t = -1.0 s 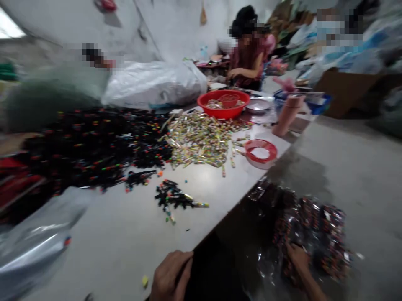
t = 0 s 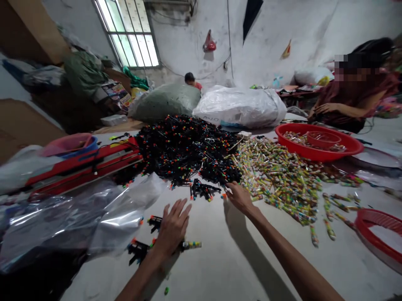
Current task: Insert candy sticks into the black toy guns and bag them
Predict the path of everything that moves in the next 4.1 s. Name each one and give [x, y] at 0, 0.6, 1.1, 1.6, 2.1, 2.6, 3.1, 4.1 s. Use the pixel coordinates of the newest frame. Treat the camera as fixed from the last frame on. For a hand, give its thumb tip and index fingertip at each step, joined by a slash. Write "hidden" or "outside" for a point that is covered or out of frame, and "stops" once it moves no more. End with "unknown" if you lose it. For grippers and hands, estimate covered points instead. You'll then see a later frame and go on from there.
small bunch of black toy guns: [150, 241] [150, 253] stops
handful of candy sticks: hidden [262, 185] [255, 225] [259, 235] stops
black toy gun: hidden hidden [231, 274] [210, 260] [220, 274] [219, 287] outside [169, 294]
candy stick: hidden hidden hidden [233, 216] [234, 274] [234, 296] outside [183, 258]
black toy gun: hidden hidden [180, 227] [180, 227] [180, 227] [180, 227] [180, 227] [226, 278]
left hand: [187, 217]/[195, 205] [206, 207]/[207, 210] [238, 264]/[236, 257] [219, 260]/[218, 254] [229, 276]/[233, 276] [225, 291]/[228, 290] outside [237, 282]/[234, 284]
right hand: [229, 194]/[225, 190] [258, 188]/[257, 181] [235, 214]/[239, 217] [233, 217]/[233, 218] [240, 269]/[237, 270] [242, 291]/[236, 286] outside/[223, 296] [243, 274]/[239, 263]

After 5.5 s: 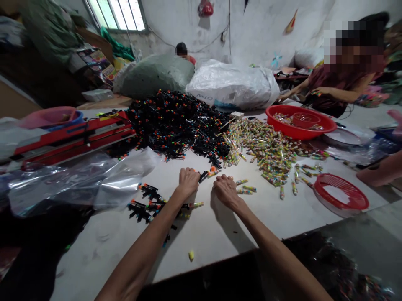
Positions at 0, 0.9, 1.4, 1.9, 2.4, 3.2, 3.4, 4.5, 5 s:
black toy gun: [202, 176] [194, 206] [191, 207] [152, 193] hidden hidden hidden hidden hidden
candy stick: [219, 178] [217, 211] [212, 218] [173, 210] hidden hidden hidden hidden hidden
black toy gun: hidden hidden hidden hidden [181, 156] [195, 209] [195, 210] [167, 204] hidden
candy stick: hidden hidden hidden hidden hidden [216, 201] [215, 205] [191, 204] hidden
candy stick: hidden hidden hidden hidden hidden hidden hidden [225, 183] [227, 196]
left hand: [197, 182]/[198, 183] [210, 212]/[207, 202] [207, 214]/[202, 205] [149, 190]/[129, 180] [182, 157]/[182, 154] [199, 212]/[203, 208] [199, 214]/[204, 211] [173, 205]/[175, 194] [204, 186]/[206, 180]
right hand: [219, 187]/[217, 190] [221, 213]/[214, 210] [216, 219]/[206, 219] [211, 171]/[213, 173] [217, 182]/[214, 184] [218, 202]/[213, 199] [217, 205]/[212, 203] [221, 184]/[222, 183] [220, 186]/[218, 184]

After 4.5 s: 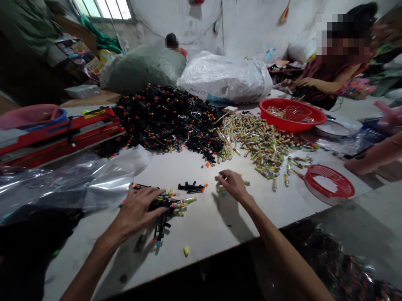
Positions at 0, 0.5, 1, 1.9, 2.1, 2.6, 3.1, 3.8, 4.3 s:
black toy gun: [192, 187] [193, 183] [205, 209] [199, 226] [154, 195] hidden hidden hidden hidden
candy stick: [219, 178] [221, 191] [216, 208] [210, 229] [173, 193] hidden hidden hidden hidden
large bunch of black toy guns: hidden hidden hidden hidden hidden [154, 135] [177, 153] [193, 153] [193, 153]
black toy gun: hidden hidden hidden hidden hidden hidden hidden [181, 177] [202, 212]
candy stick: hidden hidden hidden hidden hidden hidden hidden [226, 185] [214, 207]
left hand: [167, 202]/[169, 192] [199, 182]/[201, 176] [209, 211]/[212, 213] [200, 229]/[198, 231] [175, 192]/[175, 186] [161, 130]/[149, 130] [187, 147]/[181, 146] [188, 173]/[183, 160] [209, 212]/[212, 212]
right hand: [215, 179]/[216, 178] [215, 181]/[213, 179] [217, 210]/[216, 207] [211, 230]/[210, 225] [220, 189]/[220, 187] unknown

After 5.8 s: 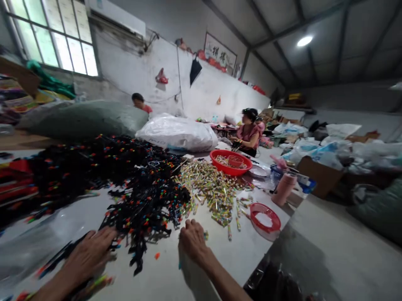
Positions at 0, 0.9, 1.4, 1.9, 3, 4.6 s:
candy stick: hidden [178, 280] [169, 294] outside outside [82, 293]
left hand: [107, 246]/[118, 239] outside unknown
right hand: [183, 237]/[181, 238] [163, 300]/[159, 300] outside outside outside [187, 239]/[186, 235]

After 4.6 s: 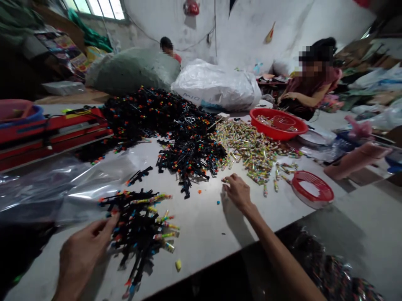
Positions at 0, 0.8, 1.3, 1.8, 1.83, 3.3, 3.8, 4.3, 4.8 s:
black toy gun: hidden [181, 199] [191, 222] [189, 232] [189, 231] hidden hidden hidden hidden
candy stick: [226, 182] [202, 204] [198, 220] [196, 232] [198, 229] hidden hidden hidden hidden
black toy gun: hidden hidden hidden hidden hidden [200, 219] [201, 223] [200, 231] [149, 218]
candy stick: hidden hidden hidden hidden hidden [210, 217] [208, 222] [206, 230] [173, 218]
left hand: [123, 213]/[118, 215] [184, 202]/[183, 204] [193, 224]/[190, 227] [190, 232]/[187, 235] [185, 229]/[182, 233] [205, 222]/[205, 225] [203, 223]/[200, 229] [201, 231]/[197, 238] [170, 212]/[175, 204]
right hand: [223, 185]/[222, 182] [202, 205]/[200, 205] [199, 223]/[195, 222] [196, 238]/[192, 233] [199, 234]/[195, 224] [210, 219]/[206, 216] [211, 223]/[204, 220] [209, 231]/[203, 231] [222, 192]/[220, 184]

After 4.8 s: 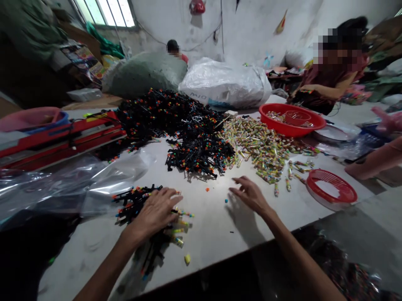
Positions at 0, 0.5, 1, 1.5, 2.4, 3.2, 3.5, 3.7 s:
black toy gun: hidden [208, 165] [220, 197] [214, 203] [212, 224] [203, 219] stops
candy stick: [239, 181] [245, 190] [230, 201] [226, 205] [222, 229] [212, 221] stops
left hand: [179, 208]/[184, 201] [215, 177]/[214, 178] [222, 199]/[223, 200] [219, 204]/[219, 205] [218, 232]/[218, 231] [207, 221]/[207, 224] stops
right hand: [230, 190]/[229, 182] [242, 190]/[241, 188] [233, 197]/[229, 194] [228, 207]/[226, 201] [227, 232]/[217, 234] [204, 226]/[214, 223] [207, 223]/[215, 219] [208, 223]/[217, 219]

